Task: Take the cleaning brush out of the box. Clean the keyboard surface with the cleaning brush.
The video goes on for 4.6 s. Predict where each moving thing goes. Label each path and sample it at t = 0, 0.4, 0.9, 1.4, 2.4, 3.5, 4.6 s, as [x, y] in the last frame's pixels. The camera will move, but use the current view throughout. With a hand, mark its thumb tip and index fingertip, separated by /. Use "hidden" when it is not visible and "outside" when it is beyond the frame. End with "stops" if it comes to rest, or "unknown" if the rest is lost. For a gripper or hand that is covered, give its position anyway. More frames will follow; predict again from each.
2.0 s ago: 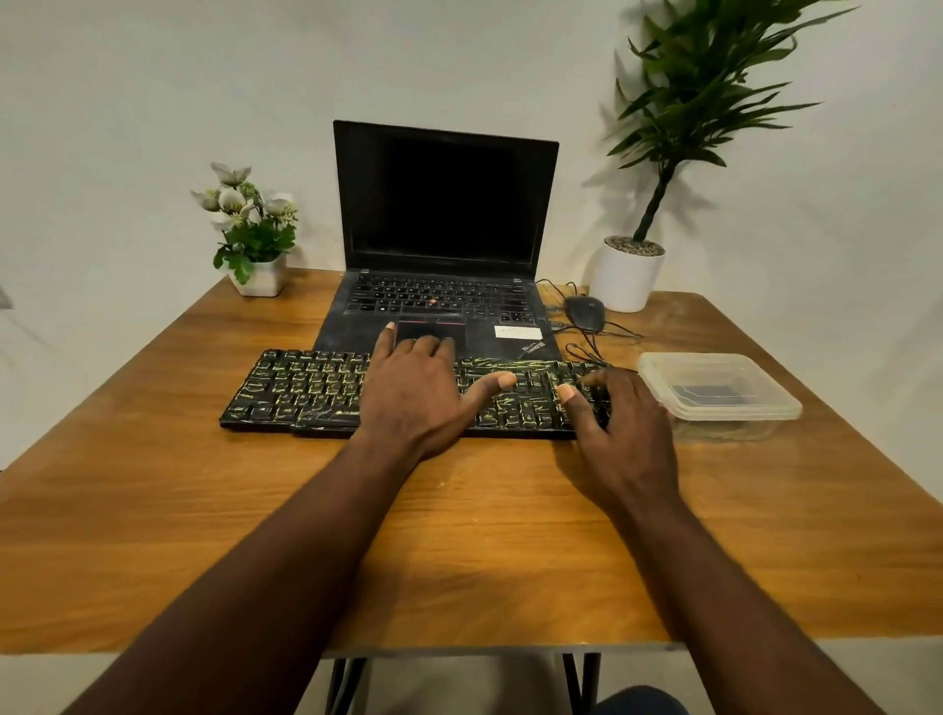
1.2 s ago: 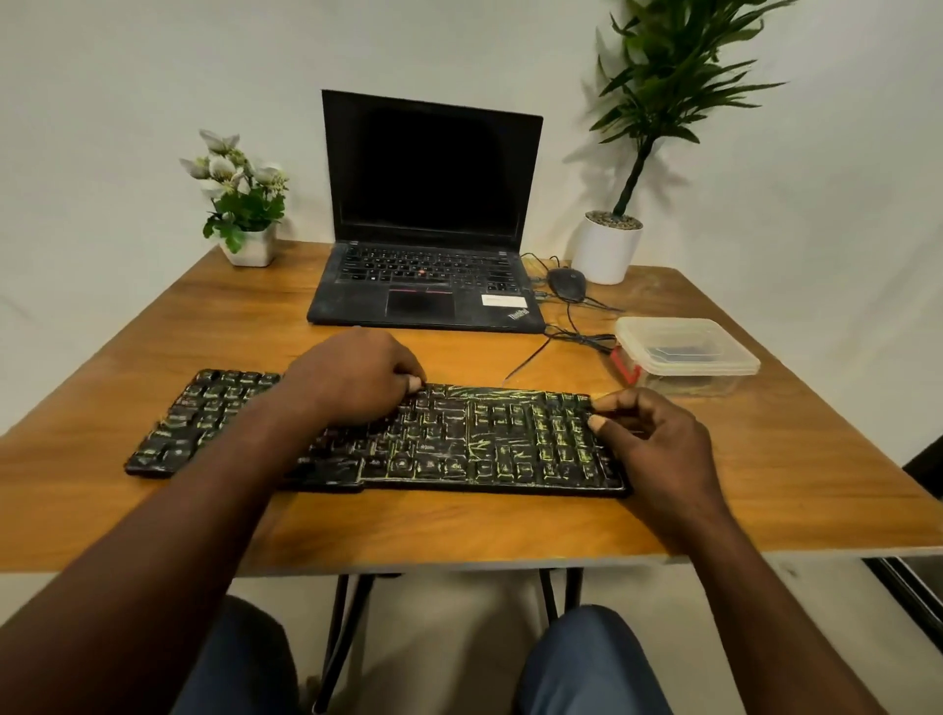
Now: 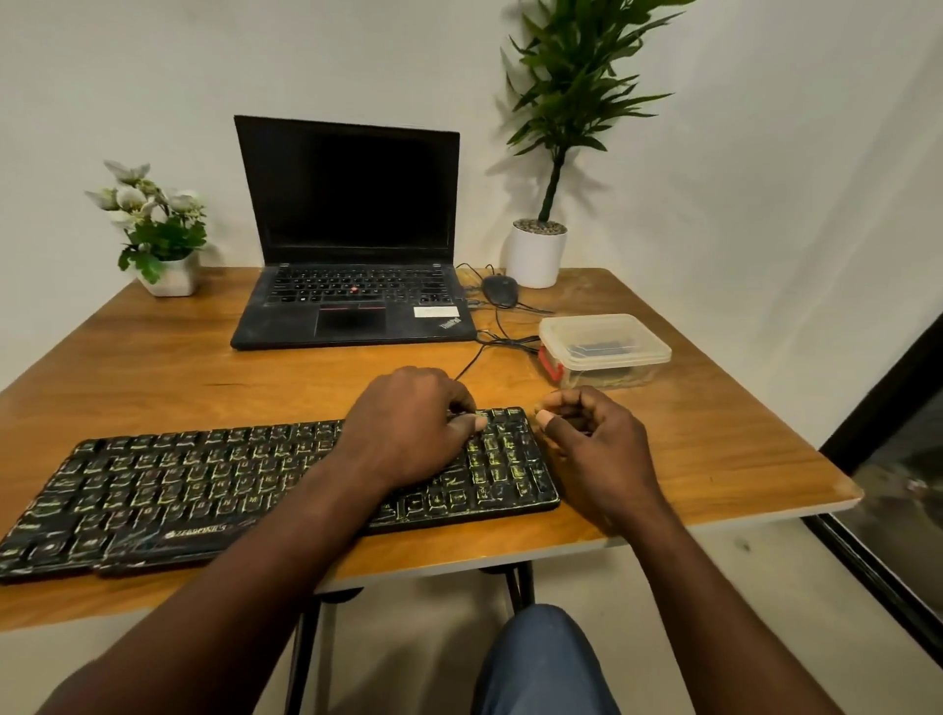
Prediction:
black keyboard with yellow-green markings: [287, 486] [298, 478] [298, 478] [298, 478] [298, 478] [298, 478] [370, 470]
translucent plastic box with lid: [601, 351] [606, 351] [613, 356] [613, 421] [620, 428] [653, 425] [653, 425]
black cleaning brush: hidden hidden hidden [609, 429] [623, 426] [549, 407] [63, 379]
left hand: [487, 411]/[475, 403] [582, 383]/[543, 316] [611, 388]/[562, 317] [583, 336]/[549, 373] [629, 441]/[586, 403] [560, 442]/[514, 392] [58, 569]/outside
right hand: [544, 412]/[546, 402] [653, 366]/[676, 352] [674, 341]/[678, 344] [710, 353]/[675, 378] [706, 348]/[671, 376] [540, 417]/[558, 375] [54, 418]/[62, 293]

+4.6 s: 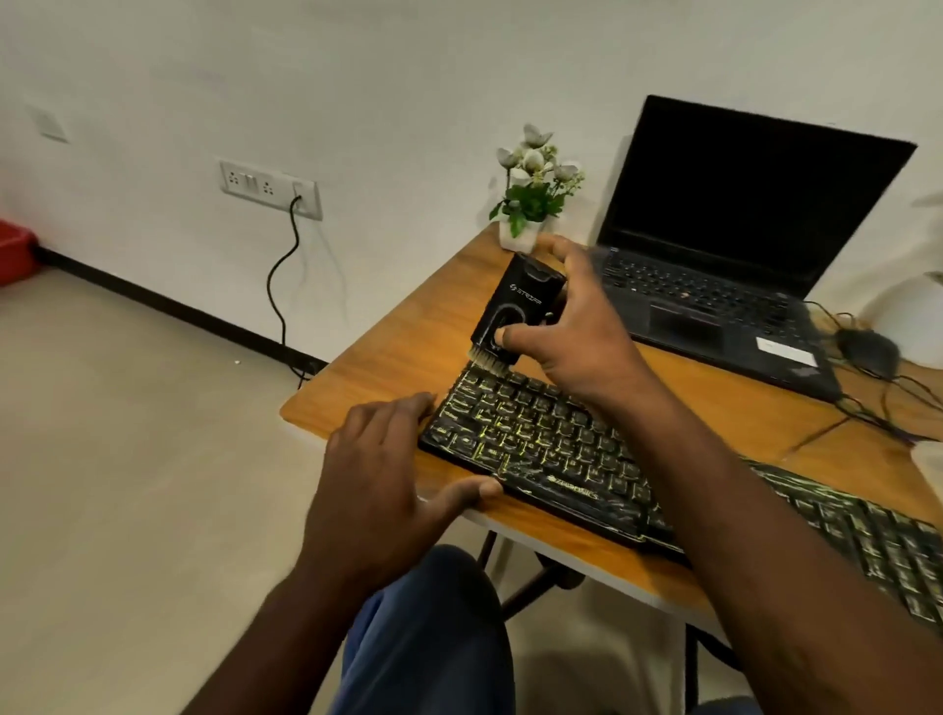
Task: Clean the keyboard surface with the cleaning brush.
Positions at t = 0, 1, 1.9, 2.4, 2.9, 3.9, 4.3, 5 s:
black keyboard with yellow-green markings: [678, 494] [661, 474] [664, 465] [670, 465] [669, 464] [667, 472] [673, 467] [679, 464]
black cleaning brush: [516, 310] [459, 316] [464, 320] [467, 325] [494, 311] [488, 323] [483, 327] [509, 312]
left hand: [495, 470]/[434, 395] [461, 493]/[433, 413] [459, 481]/[439, 402] [458, 487]/[442, 402] [460, 488]/[447, 404] [469, 347]/[476, 345] [470, 341]/[478, 340] [483, 347]/[484, 348]
right hand: [500, 339]/[538, 237] [471, 346]/[461, 248] [470, 345]/[460, 258] [471, 349]/[470, 265] [491, 329]/[505, 255] [492, 344]/[496, 284] [483, 353]/[485, 299] [504, 338]/[512, 282]

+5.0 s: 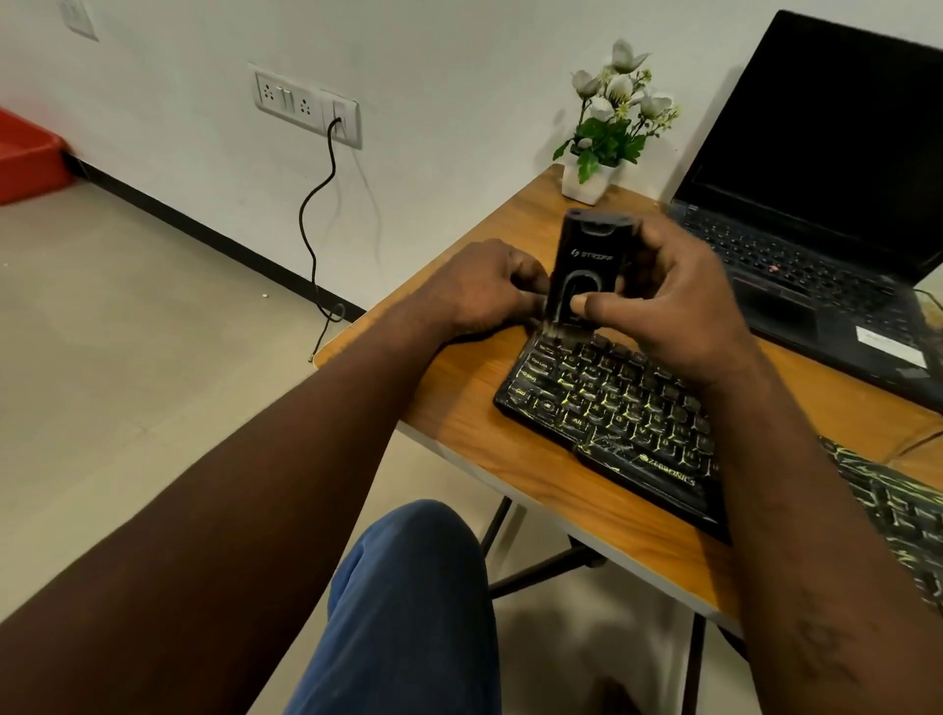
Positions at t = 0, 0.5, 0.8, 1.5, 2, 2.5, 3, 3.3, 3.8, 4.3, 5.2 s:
black keyboard with yellow-green markings: [740, 460] [751, 460] [749, 467] [742, 462] [744, 461] [747, 468] [747, 471] [749, 474] [749, 474] [754, 480] [740, 465]
black cleaning brush: [588, 271] [600, 279] [577, 291] [534, 323] [547, 293] [533, 325] [562, 297] [570, 299] [573, 291] [563, 303] [561, 375]
left hand: [544, 310]/[546, 311] [525, 400]/[547, 308] [515, 433]/[562, 319] [521, 430]/[548, 317] [518, 426]/[550, 309] [530, 431]/[551, 327] [518, 423]/[553, 305] [524, 427]/[556, 311] [520, 424]/[555, 305] [522, 424]/[560, 317] [541, 334]/[563, 301]
right hand: [578, 302]/[594, 235] [590, 307]/[606, 239] [567, 322]/[579, 256] [536, 354]/[542, 297] [545, 321]/[556, 260] [538, 361]/[547, 303] [552, 332]/[577, 281] [556, 336]/[584, 282] [560, 320]/[592, 271] [562, 331]/[579, 282] [553, 414]/[579, 356]

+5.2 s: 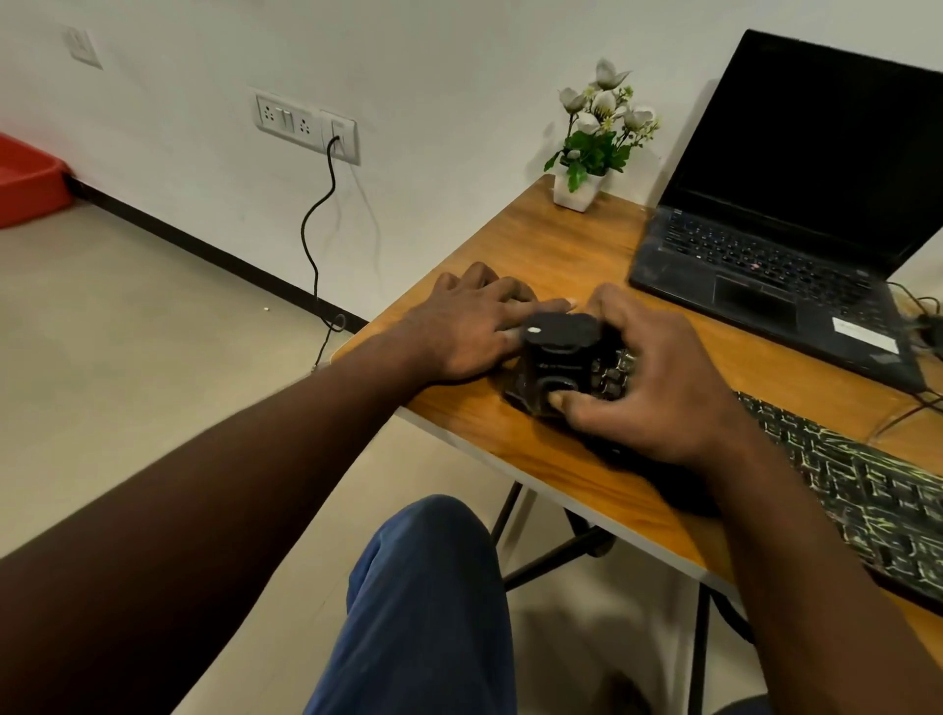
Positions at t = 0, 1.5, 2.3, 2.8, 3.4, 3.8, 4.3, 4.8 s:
black keyboard with yellow-green markings: [725, 444] [757, 464] [748, 463] [747, 461] [763, 463] [764, 458] [757, 458] [767, 461]
black cleaning brush: [558, 364] [608, 385] [574, 378] [543, 350] [603, 318] [625, 365] [595, 368] [558, 366]
left hand: [539, 331]/[558, 301] [531, 337]/[544, 302] [534, 346]/[527, 304] [521, 343]/[538, 307] [530, 346]/[536, 311] [516, 360]/[536, 321] [509, 371]/[537, 326] [507, 364]/[534, 344]
right hand: [552, 399]/[574, 346] [582, 417]/[619, 367] [557, 413]/[586, 361] [532, 379]/[558, 331] [591, 350]/[610, 297] [614, 397]/[636, 355] [576, 401]/[608, 355] [540, 391]/[570, 348]

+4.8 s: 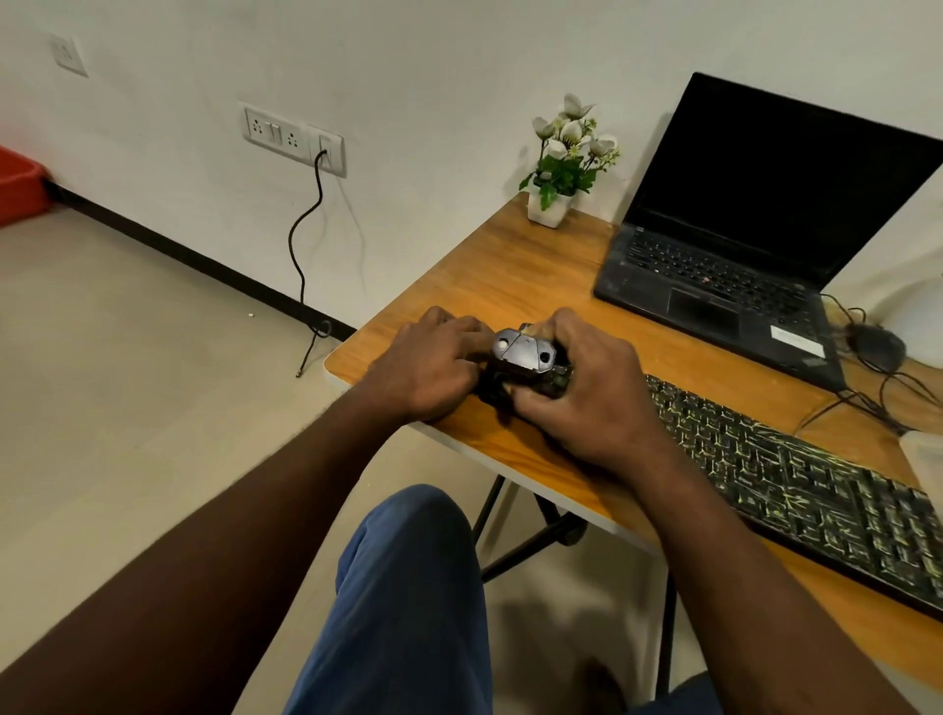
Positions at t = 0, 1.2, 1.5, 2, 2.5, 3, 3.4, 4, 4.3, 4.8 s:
black keyboard with yellow-green markings: [698, 447] [701, 446] [698, 444] [696, 438] [695, 441] [684, 441] [681, 439] [691, 442] stops
black cleaning brush: [523, 367] [611, 360] [586, 364] [616, 371] [617, 359] [580, 347] [534, 335] [606, 326] [582, 339] [608, 342]
left hand: [481, 367]/[506, 349] [523, 356]/[514, 321] [503, 348]/[516, 325] [499, 349]/[514, 326] [499, 348]/[510, 336] [497, 350]/[505, 345] [498, 348]/[493, 375] [505, 344]/[497, 364] stops
right hand: [508, 389]/[532, 352] [599, 388]/[626, 357] [568, 388]/[597, 355] [593, 400]/[617, 359] [601, 391]/[620, 353] [565, 374]/[585, 341] [518, 357]/[544, 323] [594, 359]/[602, 316] [572, 366]/[589, 330] [592, 368]/[601, 323]

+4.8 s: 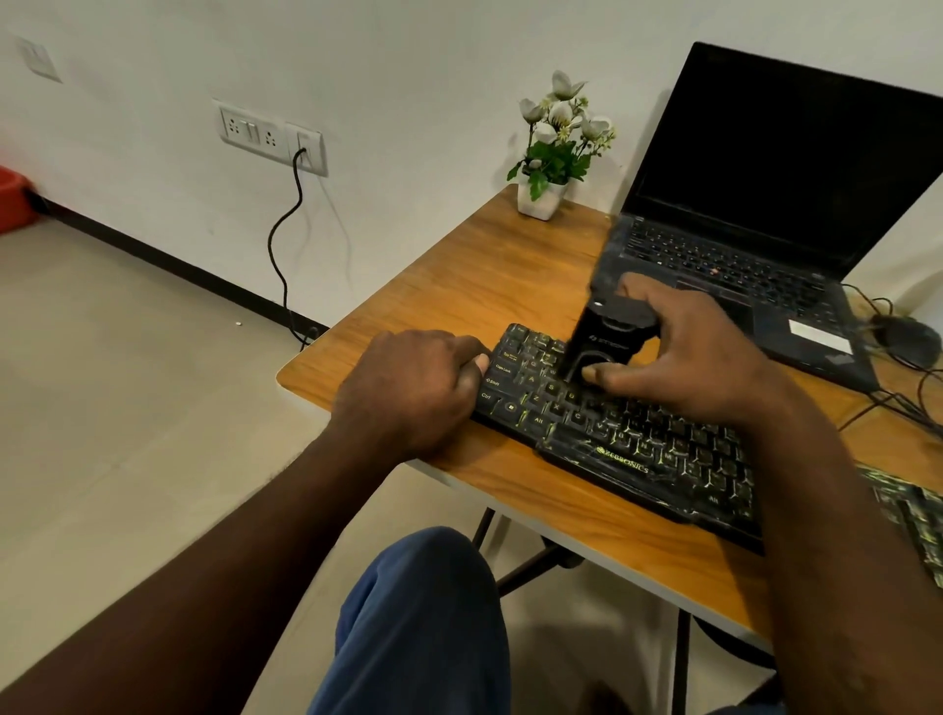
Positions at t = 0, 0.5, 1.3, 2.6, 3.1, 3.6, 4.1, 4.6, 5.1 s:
black cleaning brush: [606, 343] [639, 352] [557, 330] [550, 332] [552, 311] [535, 341] [542, 328] [536, 362] [616, 362]
left hand: [483, 352]/[478, 369] [480, 351]/[475, 368] [482, 353]/[473, 377] [482, 353]/[478, 364] [481, 351]/[475, 369] [478, 355]/[471, 376] stops
right hand: [587, 375]/[596, 322] [619, 388]/[629, 329] [540, 359]/[571, 326] [543, 355]/[549, 306] [548, 334]/[559, 279] [538, 361]/[535, 312] [539, 349]/[542, 299] [539, 392]/[548, 356] [614, 388]/[613, 353]

